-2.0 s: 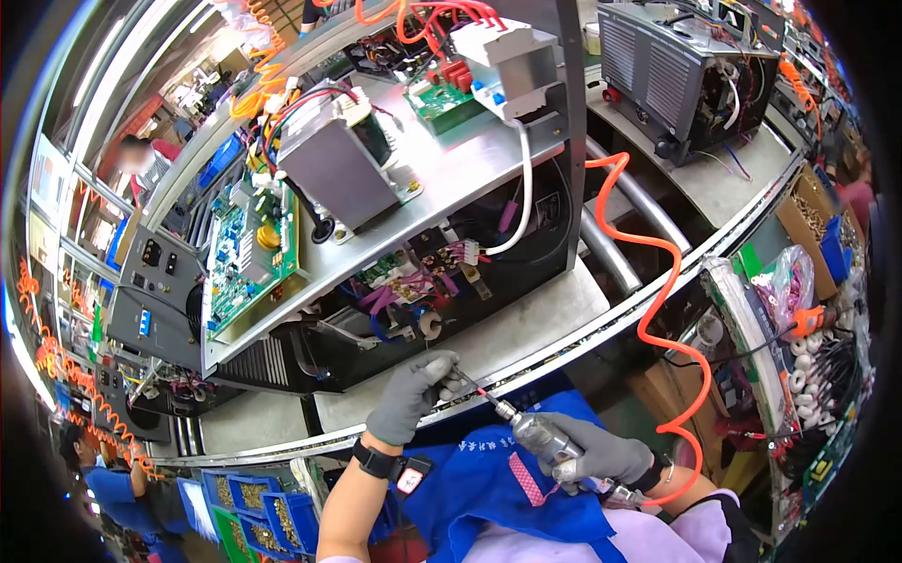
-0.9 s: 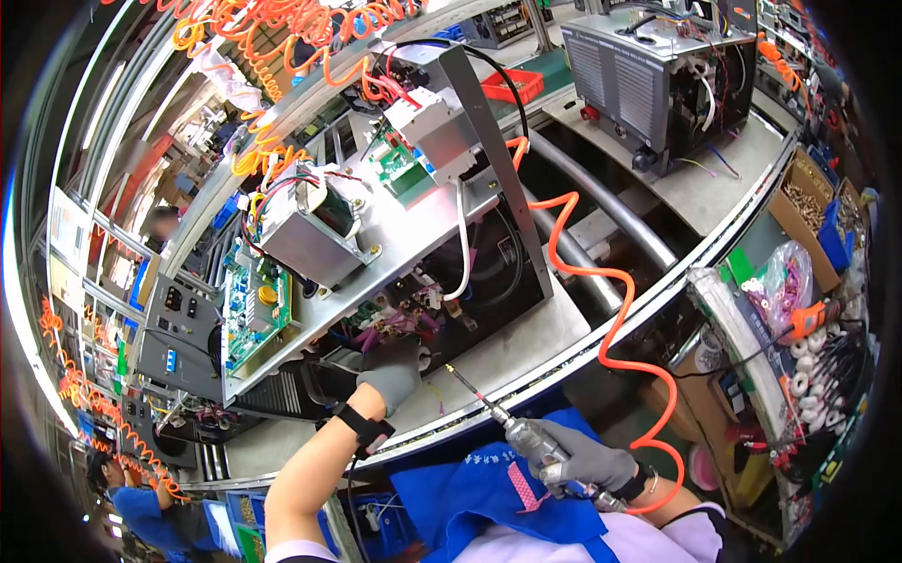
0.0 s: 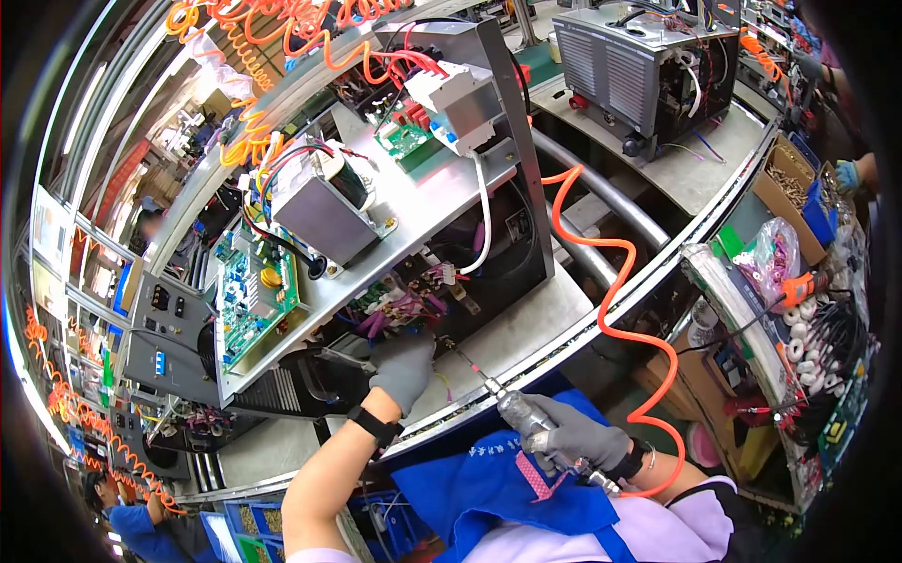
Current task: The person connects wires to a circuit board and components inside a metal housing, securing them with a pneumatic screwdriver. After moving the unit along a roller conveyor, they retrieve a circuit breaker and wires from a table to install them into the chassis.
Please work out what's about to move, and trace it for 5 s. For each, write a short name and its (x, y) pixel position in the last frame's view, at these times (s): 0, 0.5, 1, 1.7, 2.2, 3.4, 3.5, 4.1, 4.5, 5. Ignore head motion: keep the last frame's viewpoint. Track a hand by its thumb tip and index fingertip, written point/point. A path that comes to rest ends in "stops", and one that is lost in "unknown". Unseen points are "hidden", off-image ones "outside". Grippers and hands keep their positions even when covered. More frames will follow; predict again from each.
silver pneumatic screwdriver: (531, 422) (534, 422) (515, 421) (505, 424) (511, 431) (484, 420) (479, 422) (473, 422) (473, 424) (473, 414)
black cable with white ferrite ring: (433, 341) (432, 344) (430, 344) (429, 342) (437, 346) (437, 331) (436, 332) (428, 334) (420, 343) (412, 341)
left hand: (420, 352)/(423, 340) (422, 349)/(426, 341) (424, 347)/(427, 339) (427, 342)/(426, 328) (436, 343)/(434, 328) (440, 331)/(432, 325) (439, 331)/(429, 326) (432, 332)/(421, 327) (425, 341)/(416, 334) (411, 338)/(403, 334)
right hand: (529, 443)/(513, 402) (533, 446)/(515, 407) (514, 441)/(496, 405) (492, 442)/(485, 412) (500, 456)/(492, 414) (472, 439)/(465, 409) (465, 445)/(464, 409) (464, 437)/(454, 417) (461, 447)/(458, 408) (464, 441)/(456, 402)

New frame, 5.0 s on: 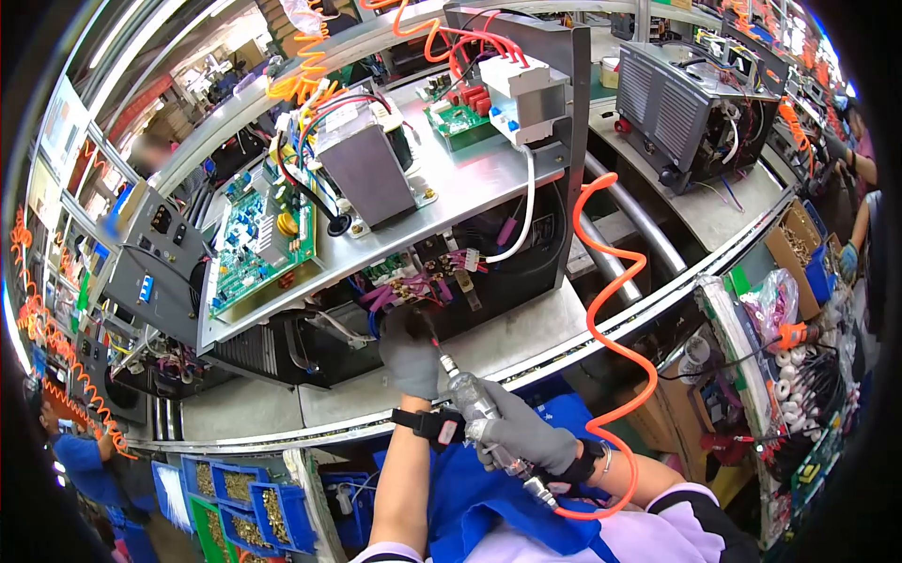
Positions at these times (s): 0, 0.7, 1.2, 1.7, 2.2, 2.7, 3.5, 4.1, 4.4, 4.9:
silver pneumatic screwdriver: (478, 404) (490, 392) (442, 412) (440, 411) (550, 426) (684, 345) (676, 313) stops
black cable with white ferrite ring: (419, 318) (413, 319) (412, 316) (412, 315) (398, 324) stops
left hand: (421, 315)/(413, 309) (407, 326)/(399, 319) (402, 313)/(400, 307) (403, 313)/(403, 309) (406, 381)/(394, 373) (412, 320)/(385, 312) (363, 344)/(384, 337) (353, 362)/(356, 354) (367, 367)/(367, 358) (375, 360)/(375, 350)
right hand: (470, 430)/(462, 389) (506, 385)/(466, 390) (437, 421)/(434, 392) (435, 425)/(433, 385) (558, 405)/(540, 396) (693, 335)/(690, 343) (682, 335)/(667, 333) (402, 342)/(412, 321) (398, 334)/(414, 328) (384, 345)/(400, 337)

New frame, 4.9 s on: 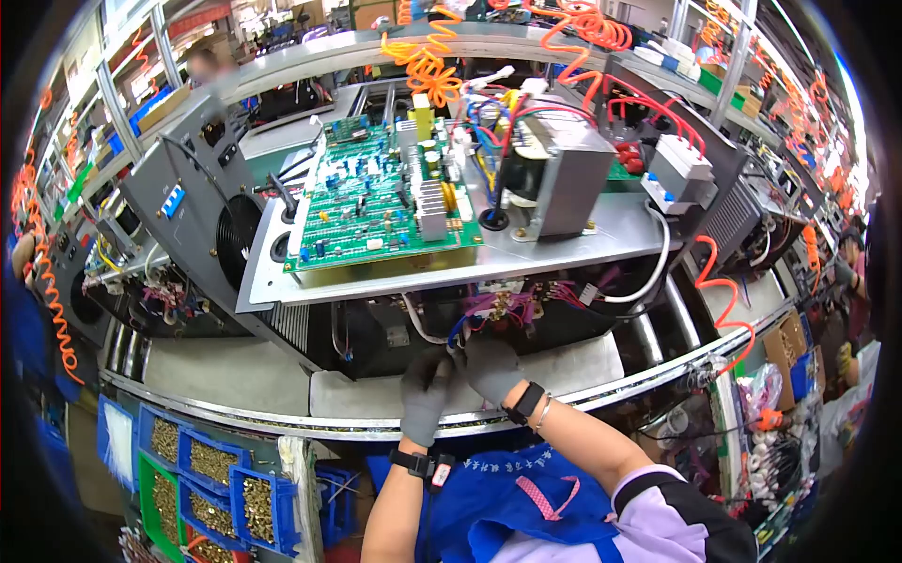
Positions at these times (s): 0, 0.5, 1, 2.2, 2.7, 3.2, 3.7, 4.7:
metal chassis with large green circuit board: (468, 253) (468, 253) (468, 253) (474, 254) (468, 253) (475, 245) (455, 239) (427, 235)
gray conveyor pallet: (472, 391) (472, 391) (472, 391) (477, 383) (478, 382) (491, 374) (494, 377) (424, 382)
left hand: (446, 364)/(445, 354) (428, 337)/(423, 327) (426, 341)/(422, 341) (413, 396)/(362, 380) (404, 396)/(357, 381) (388, 397)/(350, 383) (435, 401)/(392, 392) (550, 374)/(520, 367)
right hand: (452, 350)/(466, 346) (515, 412)/(517, 398) (585, 429)/(584, 422) (605, 302)/(606, 290) (609, 304)/(615, 281) (620, 304)/(628, 287) (607, 304)/(606, 285) (585, 322)/(582, 297)

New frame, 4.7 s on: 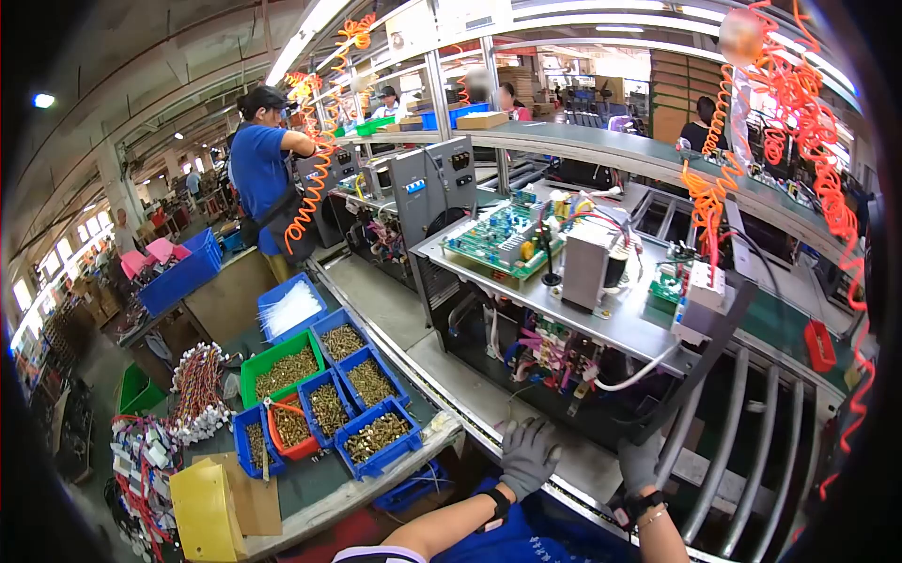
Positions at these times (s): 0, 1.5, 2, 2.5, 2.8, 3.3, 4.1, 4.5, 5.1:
metal chassis with large green circuit board: (564, 303) hidden (484, 270) (470, 266) (465, 262) (476, 269) (487, 267) (520, 263) (520, 263)
metal chassis with bare top plate: hidden hidden (832, 401) (768, 383) (728, 354) (708, 337) (725, 359) (726, 355) (735, 377)
gray conveyor pallet: (500, 408) hidden (439, 356) (434, 354) (428, 353) (432, 357) (438, 360) (429, 344) (429, 344)
gray conveyor pallet: hidden hidden (772, 497) (696, 494) (663, 493) (634, 485) (623, 472) (622, 490) (622, 490)

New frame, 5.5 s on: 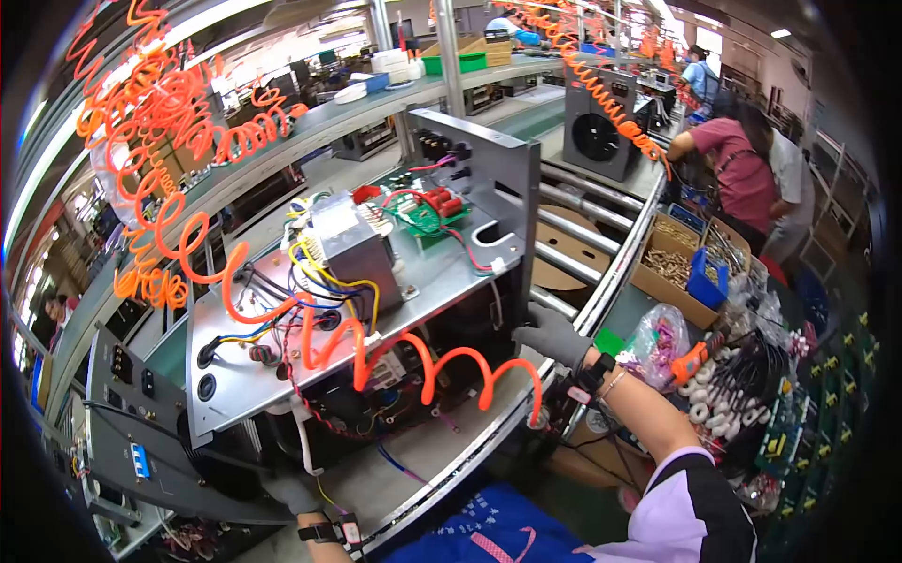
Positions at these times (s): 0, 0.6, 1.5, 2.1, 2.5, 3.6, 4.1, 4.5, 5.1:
metal chassis with bare top plate: (366, 317) (384, 302) stops
white sleeved cable: (498, 303) (494, 305) (487, 309) (519, 282) (518, 274) (419, 200) (413, 194) (432, 187) (417, 190)
left hand: (269, 458)/(270, 443) (303, 463)/(300, 445) (462, 469)/(465, 448) (496, 233)/(491, 209) (487, 229)/(493, 215) (358, 130)/(352, 126) (315, 191)/(326, 179) (326, 161)/(349, 155) (308, 181)/(324, 164)
right hand: (516, 331)/(513, 301) (708, 401)/(708, 385) (493, 339)/(504, 341) (502, 297)/(493, 279) (505, 269)/(490, 264) (575, 329)/(548, 311) (728, 391)/(729, 371) (769, 390)/(772, 400) (747, 417)/(746, 422)

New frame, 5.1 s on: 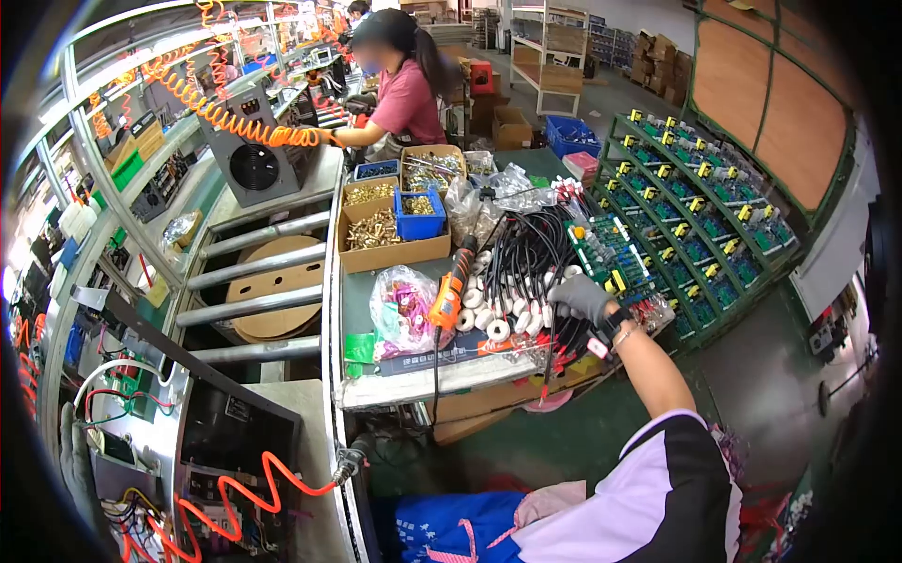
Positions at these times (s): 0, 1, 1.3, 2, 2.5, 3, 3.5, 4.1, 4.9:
black cable with white ferrite ring: (569, 279) (46, 261) (36, 250) (57, 298) (47, 335) (66, 344) (70, 341) (75, 365) (132, 378)
white sleeved cable: (113, 366) (104, 346) (115, 333) hidden hidden (111, 425) (111, 423) (112, 423) hidden
left hand: (56, 433)/(55, 406) (93, 404)/(84, 383) (167, 382)/(176, 369) (160, 400)/(143, 383) (167, 405)/(147, 391) (169, 405)/(149, 392) (167, 400)/(139, 382) (168, 402)/(139, 385) (133, 396)/(129, 398)
right hand: (552, 295)/(557, 297) (41, 255)/(52, 254) (22, 260)/(31, 248) (52, 302)/(53, 292) (63, 360)/(66, 345) (79, 358)/(81, 349) (76, 349)/(81, 339) (83, 372)/(86, 364) (155, 390)/(153, 379)

